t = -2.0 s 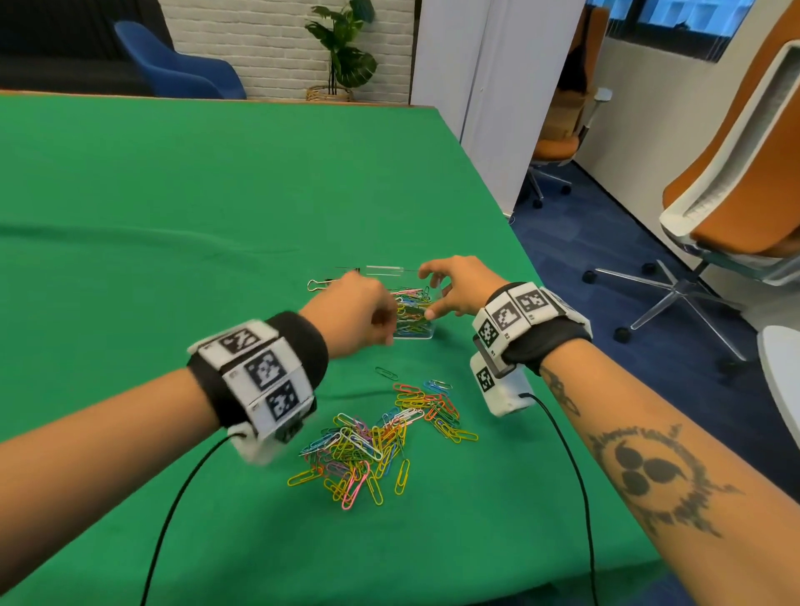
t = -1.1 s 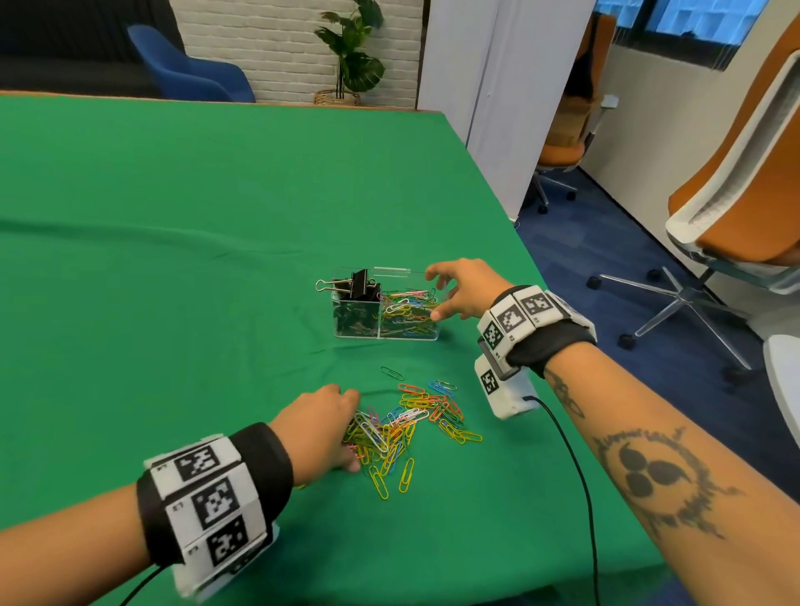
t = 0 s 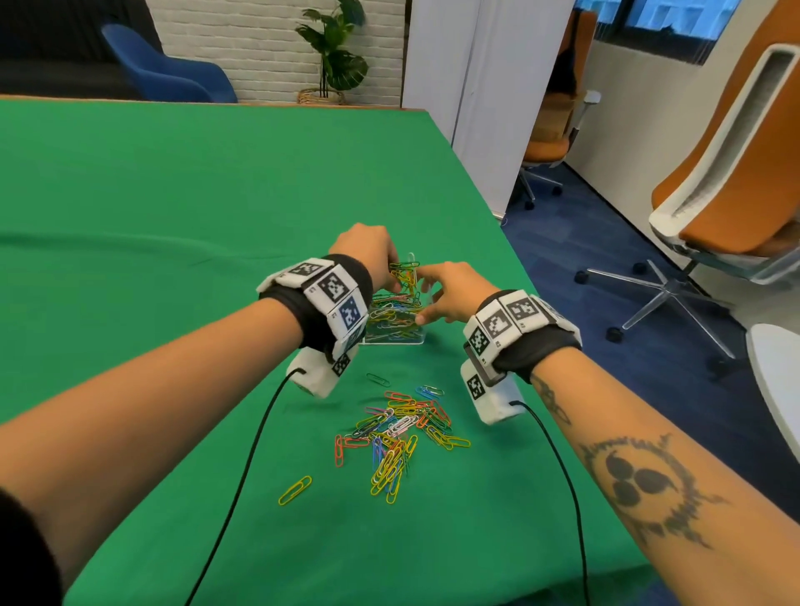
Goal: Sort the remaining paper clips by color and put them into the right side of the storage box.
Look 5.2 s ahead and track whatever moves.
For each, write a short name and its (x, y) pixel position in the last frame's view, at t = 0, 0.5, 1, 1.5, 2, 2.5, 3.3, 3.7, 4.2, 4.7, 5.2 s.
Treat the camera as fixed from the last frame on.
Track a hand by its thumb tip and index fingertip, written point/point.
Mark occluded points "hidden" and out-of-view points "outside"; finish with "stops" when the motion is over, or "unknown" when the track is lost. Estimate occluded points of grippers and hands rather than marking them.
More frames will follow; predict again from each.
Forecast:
bunch of colored paper clips: (404, 275) (412, 261) (404, 278) (410, 292) (415, 295) (398, 302) hidden hidden hidden hidden hidden
left hand: (405, 288)/(395, 270) (415, 279)/(407, 273) (406, 291)/(397, 272) (401, 299)/(395, 277) (403, 283)/(412, 273) (361, 324)/(365, 265) (393, 298)/(395, 290) (382, 288)/(383, 278) (392, 297)/(397, 274) (386, 296)/(394, 290) (382, 296)/(392, 281)
right hand: (415, 324)/(413, 278) (414, 325)/(420, 291) (415, 324)/(414, 279) (415, 324)/(412, 272) (415, 324)/(411, 274) (408, 320)/(423, 275) (407, 302)/(404, 286) (412, 280)/(409, 277) (404, 288)/(391, 285) (415, 287)/(395, 293) (445, 284)/(421, 268)

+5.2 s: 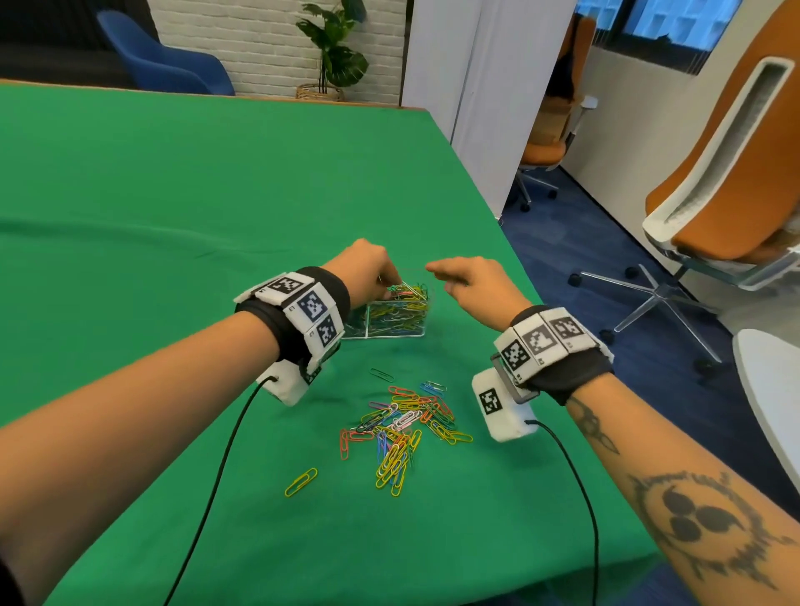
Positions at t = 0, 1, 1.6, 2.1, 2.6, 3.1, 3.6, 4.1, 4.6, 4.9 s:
pile of colored paper clips: (402, 429) (392, 437) (401, 418) (404, 434) (388, 442) (374, 443) (383, 445) (383, 445) (364, 449) (359, 450)
bunch of colored paper clips: hidden hidden hidden hidden hidden (396, 426) (380, 278) (390, 298) hidden hidden
left hand: (388, 292)/(397, 278) (365, 332)/(371, 263) (344, 331)/(342, 284) stops
right hand: (450, 282)/(427, 265) (374, 404)/(401, 378) (291, 536)/(264, 470) (404, 480)/(416, 380) (412, 489)/(380, 411) (394, 437)/(393, 418) (385, 287)/(383, 272) (410, 317)/(419, 307) (351, 459)/(371, 381) (349, 495)/(347, 409)

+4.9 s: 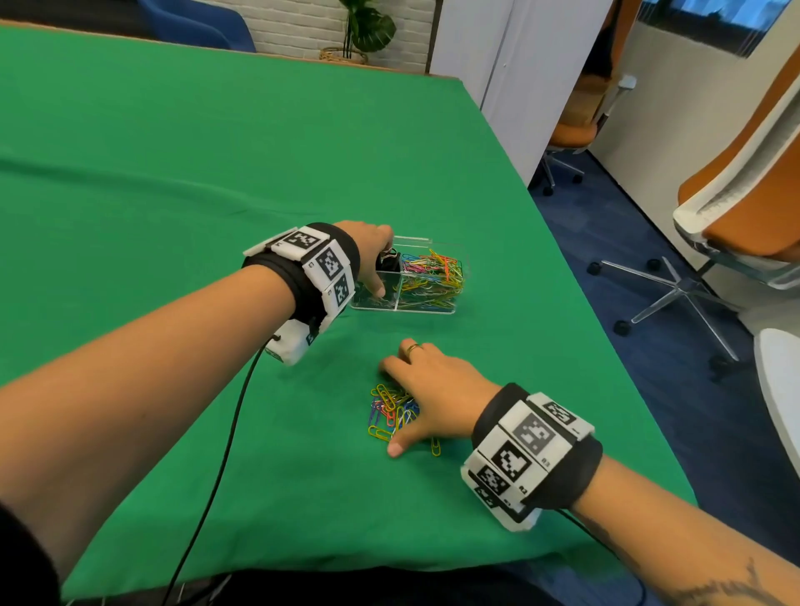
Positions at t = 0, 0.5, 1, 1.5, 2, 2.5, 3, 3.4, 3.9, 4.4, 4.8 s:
pile of colored paper clips: (394, 411) (399, 412) (420, 413) (420, 413) (420, 413) (406, 412) (405, 412) (400, 412) (391, 413) (385, 413) (385, 413)
bunch of colored paper clips: hidden (407, 393) (422, 244) (414, 260) (426, 263) hidden hidden hidden hidden hidden hidden
bunch of colored paper clips: hidden hidden hidden hidden hidden hidden hidden hidden (423, 401) (434, 302) (419, 259)
right hand: (387, 452)/(384, 371) (404, 403)/(393, 385) (425, 249)/(425, 239) (407, 259)/(416, 234) (474, 404)/(489, 370) (436, 382)/(459, 353) (422, 372)/(438, 363) (422, 449)/(389, 366) (422, 409)/(414, 385) (440, 314)/(438, 301) (427, 256)/(433, 232)

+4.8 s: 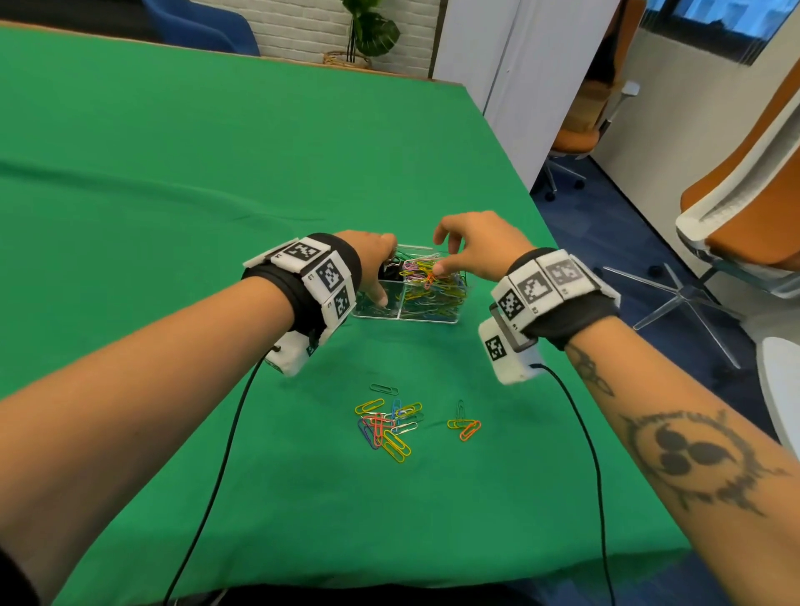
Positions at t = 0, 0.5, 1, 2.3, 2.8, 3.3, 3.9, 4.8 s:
small bunch of paper clips: (464, 425) (463, 425) (451, 414) (445, 415) (466, 346) (448, 342) (434, 340) (454, 256)
right hand: (431, 265)/(437, 241) (463, 448)/(442, 392) (446, 422)/(460, 417) (450, 421)/(460, 411) (465, 357)/(464, 342) (445, 339)/(463, 339) (436, 345)/(452, 349) (442, 263)/(456, 261)

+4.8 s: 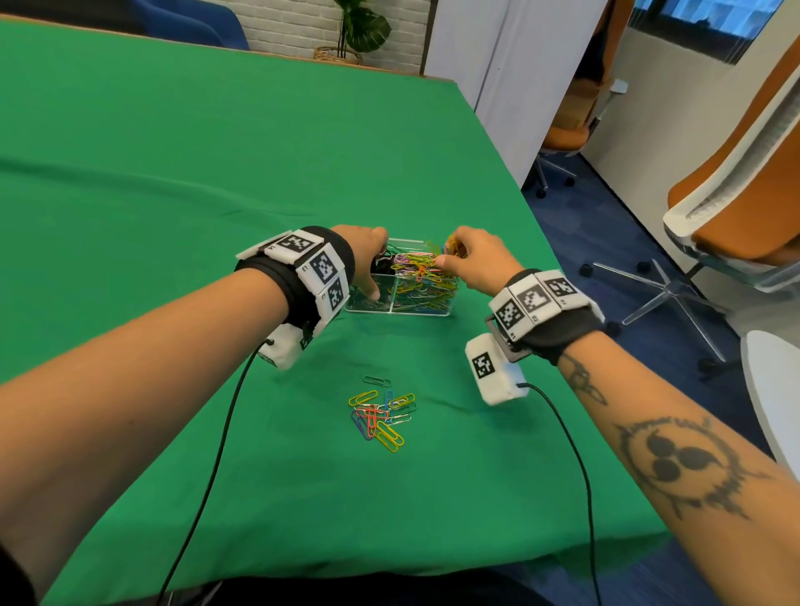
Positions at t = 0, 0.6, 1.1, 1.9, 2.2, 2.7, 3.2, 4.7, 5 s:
pile of colored paper clips: (380, 416) (380, 416) (376, 418) (373, 425) (373, 425) (373, 425) (373, 425) (358, 419) (416, 429)
right hand: (434, 256)/(447, 255) (408, 373)/(405, 342) (383, 431)/(372, 391) (426, 241)/(435, 238) (438, 248)/(437, 236) (457, 332)/(433, 316) (419, 359)/(413, 335) (366, 416)/(357, 408) (387, 373)/(381, 366)

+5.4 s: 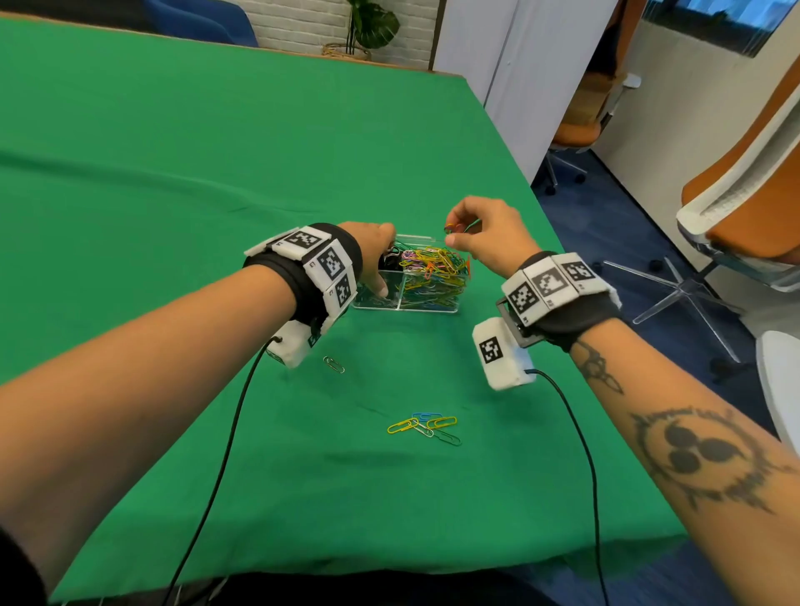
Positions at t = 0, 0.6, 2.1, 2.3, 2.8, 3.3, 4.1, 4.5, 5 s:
pile of colored paper clips: (424, 426) (424, 426) (411, 425) (405, 435) (389, 436) (386, 432) (379, 431) (364, 433) hidden
right hand: (445, 238)/(447, 228) (422, 253)/(422, 251) (423, 435)/(415, 409) (423, 434)/(419, 421) (393, 446)/(393, 418) (387, 442)/(399, 405) (385, 428)/(385, 406) (378, 430)/(377, 419) (382, 439)/(364, 423)

